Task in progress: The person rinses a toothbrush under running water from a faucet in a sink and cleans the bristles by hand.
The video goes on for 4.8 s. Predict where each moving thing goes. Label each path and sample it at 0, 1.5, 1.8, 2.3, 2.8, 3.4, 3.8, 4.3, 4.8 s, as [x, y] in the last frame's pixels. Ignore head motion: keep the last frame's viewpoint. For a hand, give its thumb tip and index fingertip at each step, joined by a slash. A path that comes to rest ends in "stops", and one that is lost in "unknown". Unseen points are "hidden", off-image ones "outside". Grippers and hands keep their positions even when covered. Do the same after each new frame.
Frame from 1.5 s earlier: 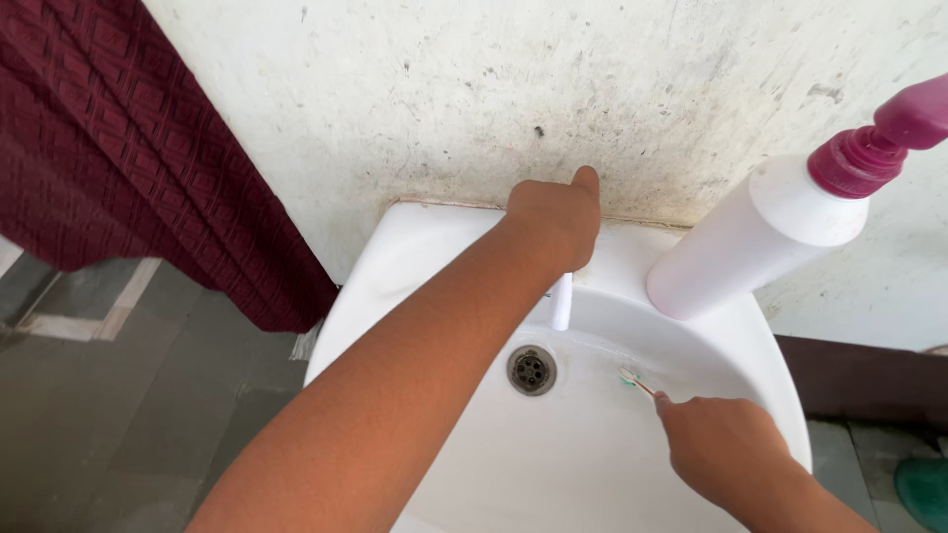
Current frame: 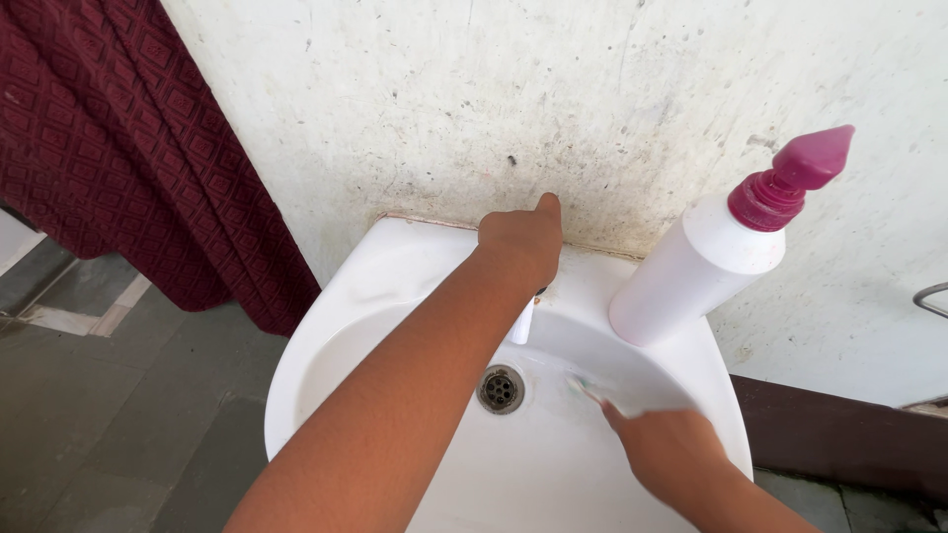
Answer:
white toothbrush with green bristles: [597, 397] [581, 391] [614, 433] [589, 456] [542, 473] [522, 520] [527, 532] outside outside
left hand: [531, 268]/[539, 221] [539, 281]/[544, 223] [523, 281]/[515, 208] [420, 350]/[410, 290] [390, 342]/[388, 285] [217, 374]/[227, 341] [250, 402]/[256, 363] [305, 348]/[316, 321] [308, 320]/[326, 297]
right hand: [650, 439]/[607, 398] [621, 423]/[593, 395] [646, 457]/[626, 442] [606, 470]/[627, 491] [565, 495]/[556, 489] outside outside/[543, 532] outside outside

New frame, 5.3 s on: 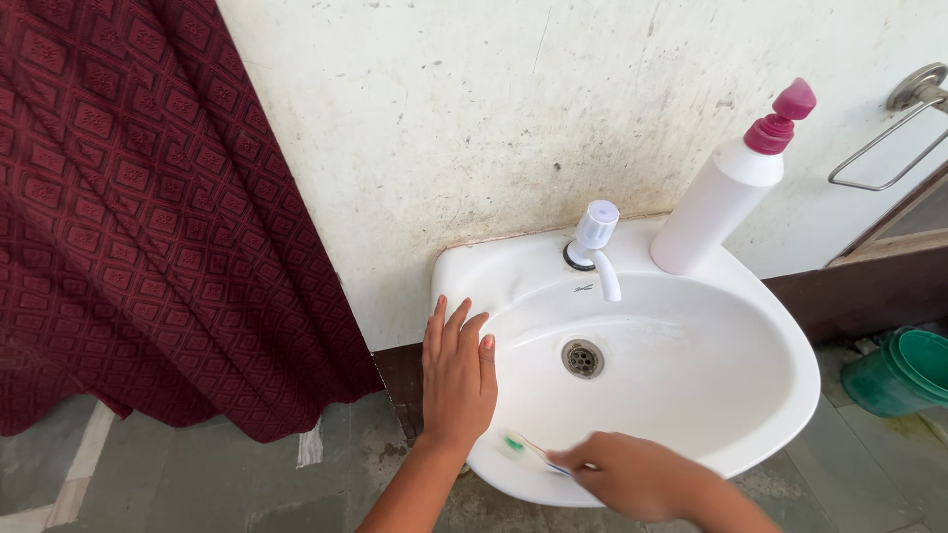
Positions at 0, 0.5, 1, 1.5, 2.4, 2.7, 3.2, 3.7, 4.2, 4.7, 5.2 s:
white toothbrush with green bristles: [544, 455] [550, 399] [564, 360] [565, 403] [550, 371] [554, 380] [575, 376] [588, 372] [597, 417] [594, 419] [608, 419]
left hand: [489, 336]/[482, 319] [490, 336]/[479, 315] [491, 332]/[477, 314] [494, 334]/[481, 316] [500, 336]/[483, 315] [496, 332]/[482, 313] [478, 330]/[460, 310] [487, 334]/[471, 311] [490, 333]/[462, 307] stops
right hand: [575, 473]/[544, 458] [586, 402]/[561, 397] [593, 364]/[607, 367] [593, 401]/[607, 393] [576, 376]/[591, 370] [581, 369]/[593, 372] [600, 379]/[615, 381] [609, 378]/[630, 382] [621, 410]/[642, 420] [621, 415]/[642, 421] [634, 412]/[654, 413]

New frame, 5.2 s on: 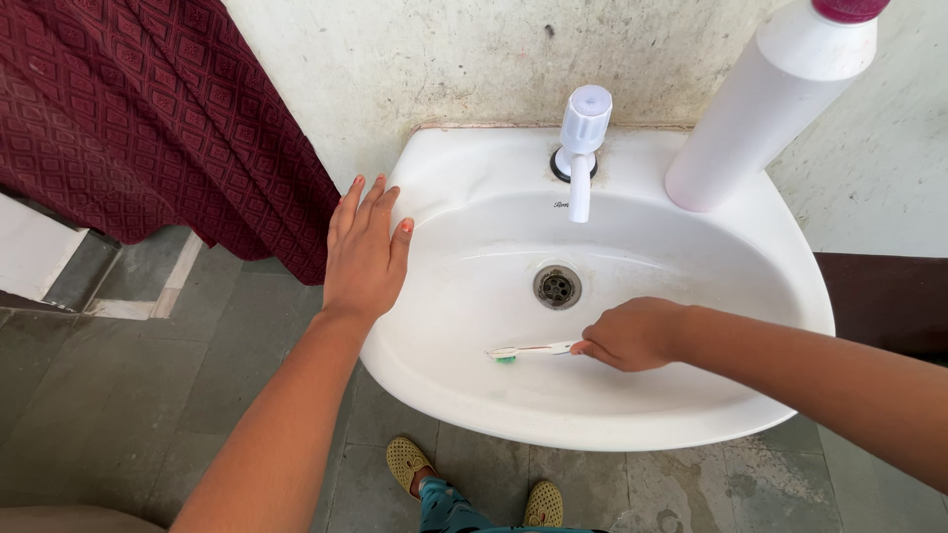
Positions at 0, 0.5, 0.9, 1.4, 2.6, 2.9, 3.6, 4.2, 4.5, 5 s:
white toothbrush with green bristles: [550, 349] [541, 355] [524, 352] [523, 349] [492, 306] [503, 322] [469, 336] [480, 352] [450, 330] [449, 345]
right hand: [576, 349]/[609, 358] [566, 356]/[602, 373] [545, 356]/[586, 378] [543, 354]/[588, 374] [510, 319]/[543, 340] [520, 331]/[561, 347] [485, 341]/[523, 365] [500, 354]/[540, 376] [472, 338]/[499, 363] [473, 355]/[507, 384]

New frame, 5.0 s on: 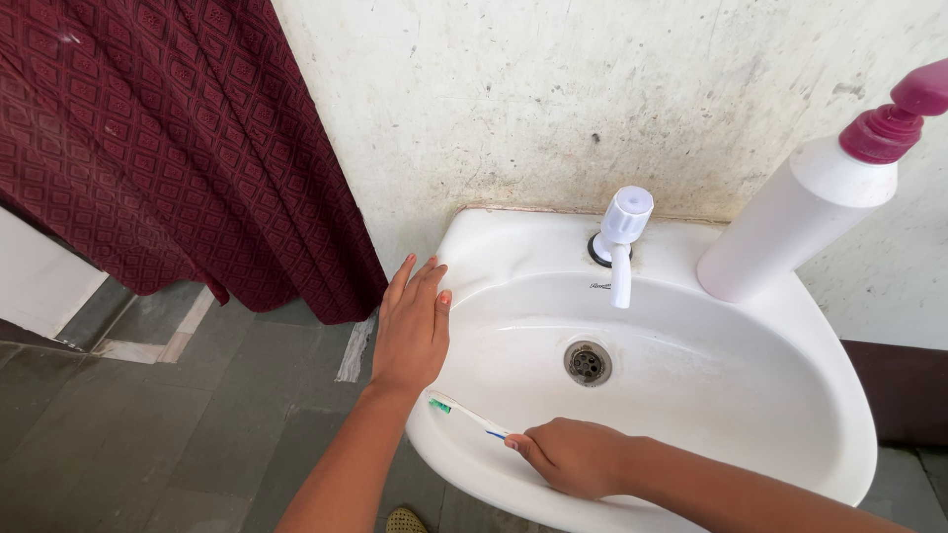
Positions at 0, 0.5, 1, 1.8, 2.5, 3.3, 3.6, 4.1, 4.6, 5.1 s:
white toothbrush with green bristles: [486, 425] [492, 426] [468, 445] [461, 470] [460, 460] [450, 465] [450, 462] [445, 458] [442, 448] [445, 442]
left hand: [445, 291]/[442, 270] [442, 291]/[441, 270] [447, 288]/[460, 264] [463, 298]/[474, 272] stops
right hand: [511, 438]/[542, 470] [530, 449]/[529, 438] [501, 509]/[481, 462] [497, 532]/[463, 475] [493, 523]/[462, 474] outside/[458, 469] outside/[462, 471] outside/[458, 465] [461, 511]/[445, 456] [462, 500]/[448, 454]

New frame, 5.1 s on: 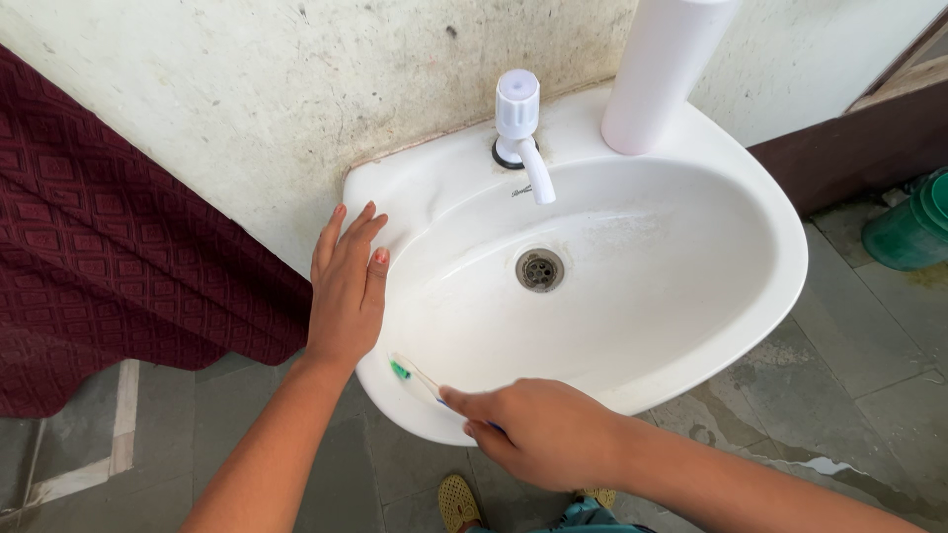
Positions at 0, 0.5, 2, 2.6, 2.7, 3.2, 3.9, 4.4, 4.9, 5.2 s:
white toothbrush with green bristles: [437, 391] [478, 401] [529, 396] [546, 392] [490, 392] [506, 389] [535, 402] [531, 403] [565, 396] [667, 354]
right hand: [477, 434]/[445, 401] [520, 424]/[476, 406] [579, 401]/[532, 399] [595, 391]/[547, 391] [546, 398]/[497, 393] [560, 401]/[512, 392] [594, 415]/[538, 401] [576, 417]/[535, 407] [606, 417]/[586, 406] [694, 369]/[680, 365]

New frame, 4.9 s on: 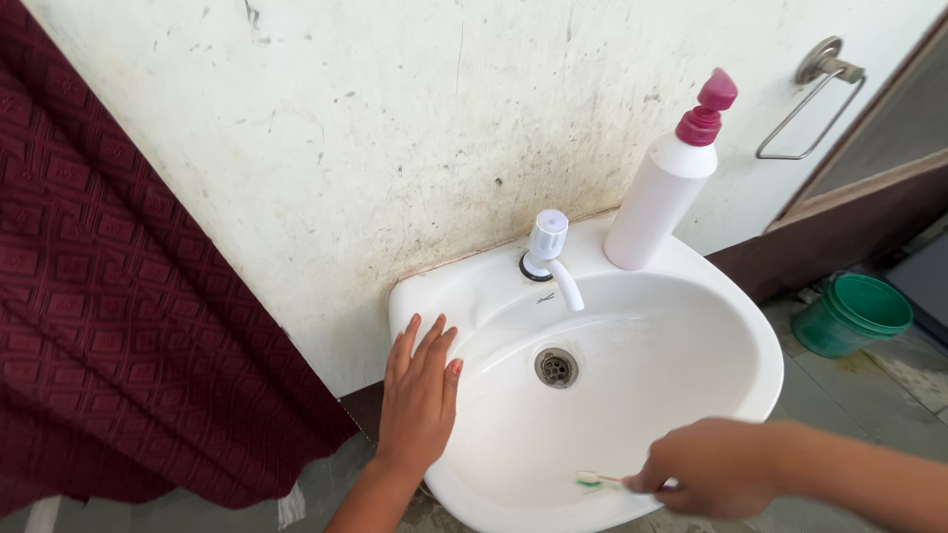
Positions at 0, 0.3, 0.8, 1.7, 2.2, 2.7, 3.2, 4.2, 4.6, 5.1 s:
white toothbrush with green bristles: [627, 483] [697, 438] [711, 448] [671, 472] [743, 406] [674, 404] [679, 382] [680, 333] [709, 305] [695, 293]
left hand: [457, 362]/[452, 333] [461, 365]/[456, 337] [472, 371]/[467, 337] [573, 233]/[575, 226] [565, 226]/[581, 208] [569, 225]/[579, 207] [573, 229]/[574, 210] [562, 266]/[563, 197] [555, 279]/[545, 225] [559, 277]/[547, 233]
right hand: [671, 498]/[644, 491] [725, 448]/[709, 447] [750, 449]/[715, 444] [704, 489]/[692, 489] [774, 406]/[777, 401] [718, 397]/[723, 387] [724, 384]/[725, 380] [701, 338]/[725, 335] [730, 303]/[757, 298] [713, 291]/[734, 285]

